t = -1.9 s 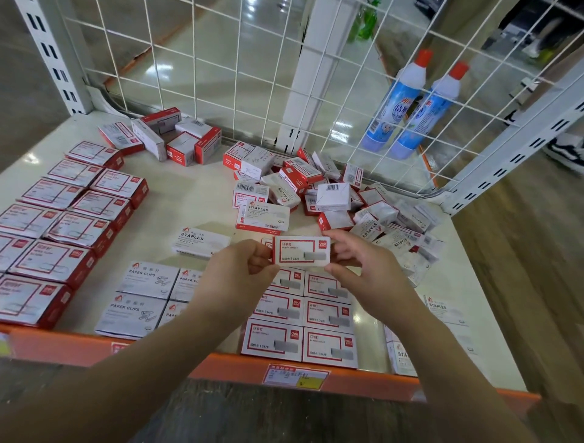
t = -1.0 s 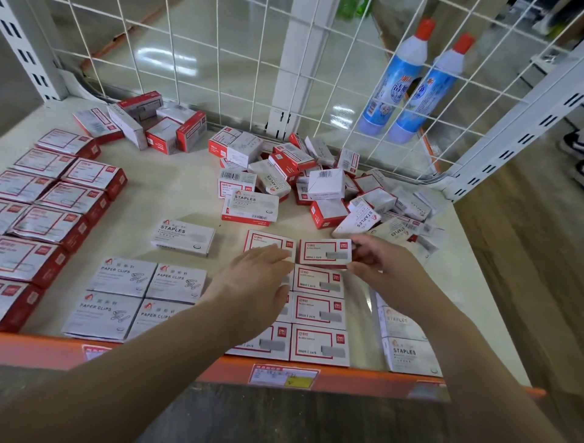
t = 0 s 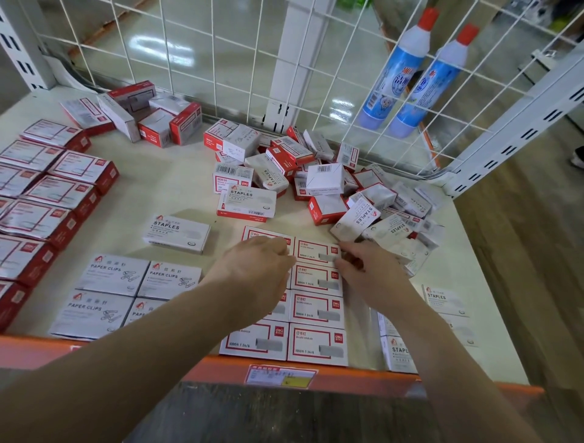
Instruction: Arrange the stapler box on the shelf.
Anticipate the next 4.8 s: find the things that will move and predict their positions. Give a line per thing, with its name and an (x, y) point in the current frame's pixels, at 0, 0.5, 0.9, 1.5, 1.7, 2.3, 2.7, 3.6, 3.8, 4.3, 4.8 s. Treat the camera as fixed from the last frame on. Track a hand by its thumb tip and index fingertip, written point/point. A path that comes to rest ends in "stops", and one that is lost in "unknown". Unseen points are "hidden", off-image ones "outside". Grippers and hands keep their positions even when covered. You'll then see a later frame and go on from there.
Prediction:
white staples box: (177, 233) (177, 233) (177, 233) (182, 232) (183, 231) (214, 228) (222, 236) (328, 252) (376, 269) (406, 280) (403, 268)
left hand: (300, 264)/(308, 247) (294, 262)/(306, 240) (231, 247)/(245, 233) (139, 257)/(150, 255) (144, 248)/(161, 237) (167, 220)/(178, 201) (189, 235)/(198, 215) (274, 263)/(283, 242) (323, 289)/(333, 266) (378, 301)/(385, 284) (389, 308)/(407, 285)
right hand: (334, 253)/(327, 250) (330, 250)/(331, 234) (280, 234)/(276, 213) (189, 248)/(203, 214) (191, 243)/(200, 220) (235, 243)/(225, 202) (244, 246)/(232, 199) (350, 267)/(335, 237) (393, 285)/(386, 256) (421, 288)/(410, 274) (417, 276)/(408, 256)

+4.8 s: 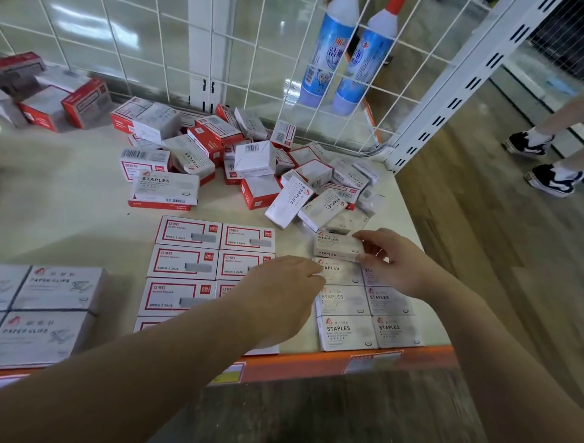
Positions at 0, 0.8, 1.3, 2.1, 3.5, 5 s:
white staples box: (322, 209) (322, 209) (322, 209) (322, 208) (262, 244) (267, 233)
left hand: (321, 288)/(341, 262) (329, 279)/(341, 259) (330, 275)/(342, 258) (277, 256)/(290, 229) (246, 214)/(243, 225) (242, 246)/(245, 228)
right hand: (355, 253)/(347, 233) (351, 263)/(341, 230) (354, 261)/(340, 231) (321, 230)/(336, 201) (272, 273)/(260, 200) (288, 248)/(274, 208)

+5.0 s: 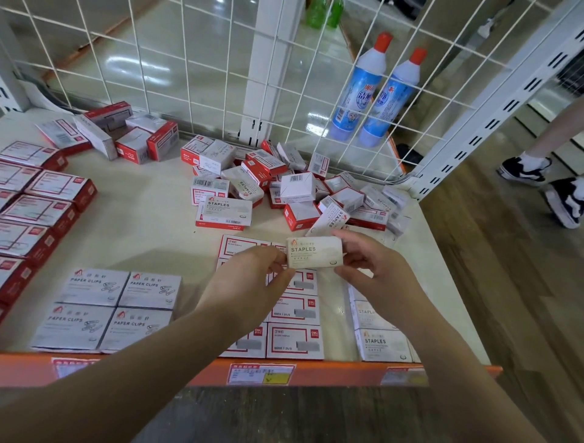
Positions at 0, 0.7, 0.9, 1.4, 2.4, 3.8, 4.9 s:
white staples box: (315, 252) (403, 261) (420, 261) (412, 267) (404, 271) stops
white staples box: (328, 220) (328, 220) (328, 220) (328, 220) (328, 220) (344, 218) (254, 256)
left hand: (294, 262)/(294, 247) (361, 302)/(371, 272) (383, 305)/(391, 269) (399, 299)/(393, 270) (377, 285)/(381, 259) (277, 267)/(288, 242) (225, 238)/(230, 241)
right hand: (332, 266)/(324, 231) (418, 278)/(412, 248) (435, 278)/(430, 250) (428, 275)/(418, 253) (409, 259)/(409, 243) (354, 228)/(354, 204) (276, 267)/(274, 243)

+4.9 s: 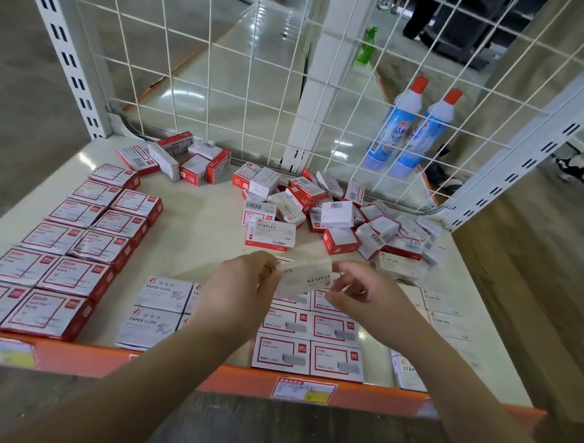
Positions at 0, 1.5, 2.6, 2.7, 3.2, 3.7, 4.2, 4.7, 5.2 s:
white staples box: (304, 277) (302, 267) (340, 274) (352, 274) (418, 292) (418, 287) (413, 275) (409, 270) (405, 271)
left hand: (281, 259)/(284, 262) (276, 263)/(280, 272) (303, 287)/(310, 269) (316, 296)/(322, 274) (391, 320)/(399, 297) (410, 327)/(419, 295) (408, 322)/(411, 300) (407, 312)/(408, 289) (400, 300)/(402, 284)
right hand: (322, 288)/(320, 266) (308, 288)/(310, 253) (351, 287)/(345, 260) (359, 289)/(356, 264) (427, 301)/(419, 289) (425, 292)/(419, 292) (420, 280)/(416, 273) (416, 281)/(408, 266) (417, 282)/(400, 264)

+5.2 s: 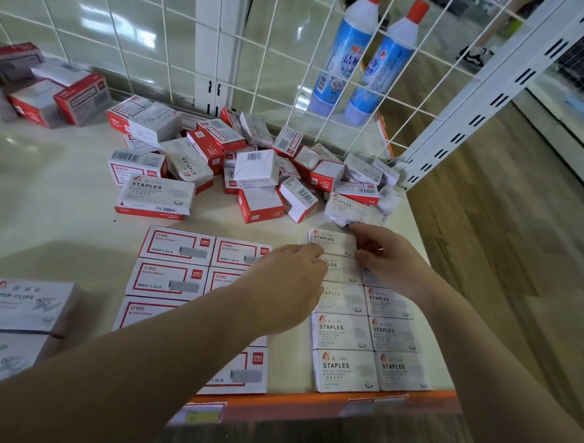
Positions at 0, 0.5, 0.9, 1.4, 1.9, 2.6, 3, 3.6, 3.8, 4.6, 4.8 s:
red and white paper clips box: (297, 198) (297, 198) (297, 198) (296, 195) (301, 194) (168, 244) (158, 248) (165, 255) (167, 230) (146, 235) (148, 241)
left hand: (329, 277)/(336, 257) (330, 276)/(333, 258) (309, 271)/(323, 240) (247, 261)/(259, 233) (220, 238)/(230, 212) (159, 213)/(164, 242) (146, 226)/(151, 229) (159, 243)/(162, 215) (153, 251)/(168, 245) (126, 234)/(144, 211) (129, 243)/(145, 216)
right hand: (357, 252)/(339, 231) (359, 251)/(340, 230) (362, 243)/(344, 223) (300, 208)/(306, 216) (316, 206)/(314, 214) (198, 259)/(196, 227) (215, 253)/(212, 215) (185, 236)/(172, 221) (193, 215)/(195, 196) (168, 263)/(157, 213) (172, 262)/(161, 212)

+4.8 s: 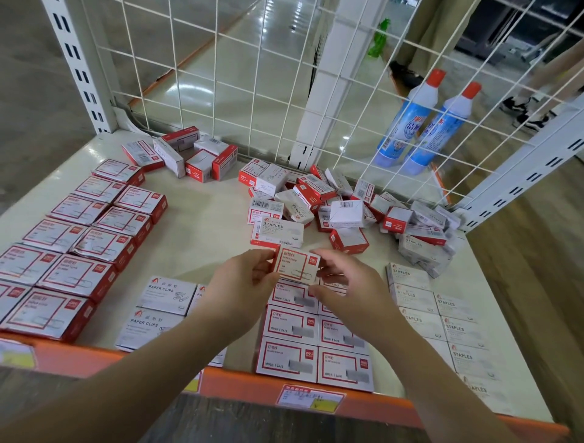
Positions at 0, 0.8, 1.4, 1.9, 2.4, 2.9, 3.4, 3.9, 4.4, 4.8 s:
red and white paper clips box: (297, 265) (255, 232) (185, 178) (152, 178) (148, 179) stops
left hand: (279, 266)/(284, 248) (205, 239)/(212, 210) (134, 199)/(133, 167) (129, 191)/(138, 189) (132, 186)/(140, 184) (116, 177)/(118, 159) (118, 179)/(116, 164) (121, 179)/(119, 162) (117, 180)/(120, 165) (124, 180)/(128, 155)
right hand: (306, 282)/(301, 245) (264, 252)/(263, 225) (198, 195)/(195, 184) (172, 191)/(166, 184) (160, 184)/(161, 186) (146, 192)/(160, 166) (145, 193)/(156, 170) (145, 194)/(158, 171) (143, 192)/(157, 168) (161, 174)/(171, 159)

